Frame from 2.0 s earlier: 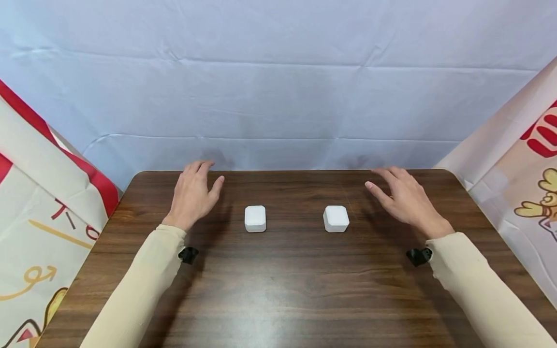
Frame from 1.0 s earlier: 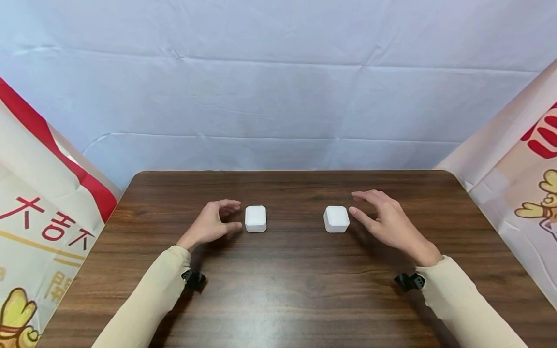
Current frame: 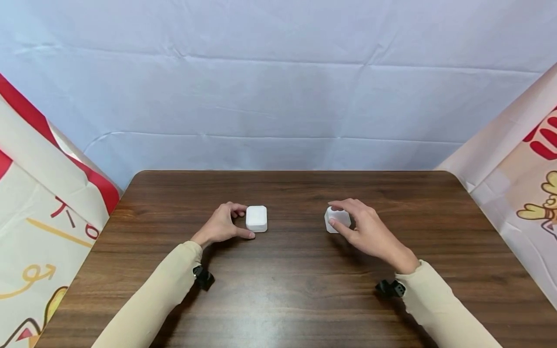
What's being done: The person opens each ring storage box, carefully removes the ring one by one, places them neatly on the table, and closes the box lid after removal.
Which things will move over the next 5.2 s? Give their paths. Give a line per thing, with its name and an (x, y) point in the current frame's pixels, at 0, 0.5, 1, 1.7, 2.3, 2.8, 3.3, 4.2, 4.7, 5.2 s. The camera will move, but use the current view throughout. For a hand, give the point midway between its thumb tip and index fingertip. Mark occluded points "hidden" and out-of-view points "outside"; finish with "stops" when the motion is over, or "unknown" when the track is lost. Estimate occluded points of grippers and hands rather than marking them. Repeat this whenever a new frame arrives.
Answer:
right hand: (335, 214) (323, 217) (299, 222) (286, 220) (273, 217) (271, 217) stops

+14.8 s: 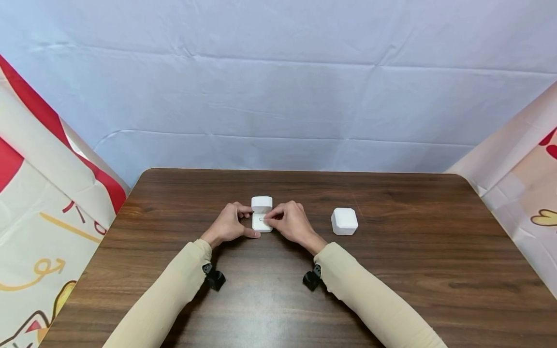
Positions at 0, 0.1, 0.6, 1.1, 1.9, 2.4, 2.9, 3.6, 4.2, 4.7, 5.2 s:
silver ring: (262, 220) (262, 220) (263, 220) (264, 224) (265, 249) (265, 252) stops
right hand: (271, 219) (271, 219) (272, 218) (273, 225) (274, 249) (274, 253) stops

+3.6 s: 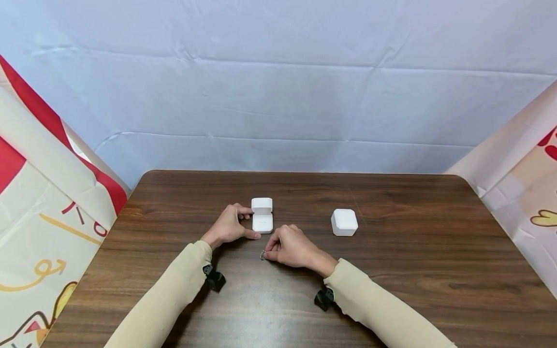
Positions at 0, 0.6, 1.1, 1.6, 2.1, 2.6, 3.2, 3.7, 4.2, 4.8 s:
right hand: (272, 254) (271, 255) (271, 256) (271, 256) (271, 255) (275, 238) (283, 220) (282, 212) (281, 206) (277, 202)

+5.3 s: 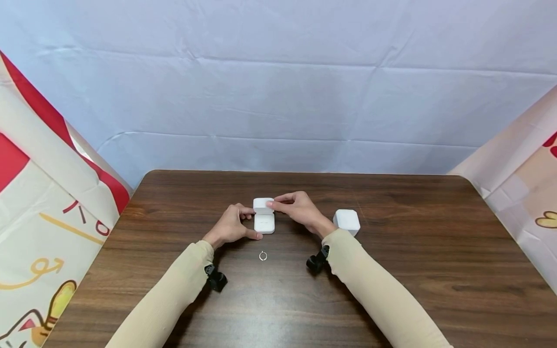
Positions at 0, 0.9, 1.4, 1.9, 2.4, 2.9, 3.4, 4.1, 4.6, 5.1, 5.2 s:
left hand: (267, 225) (268, 225) (268, 227) (268, 228) (268, 226) (267, 225) (268, 225) (266, 220) (281, 206) (316, 218) (322, 221)
right hand: (276, 202) (275, 207) (274, 209) (274, 213) (274, 218) (274, 220) (276, 222) (303, 218) (345, 217) (369, 223) (368, 225)

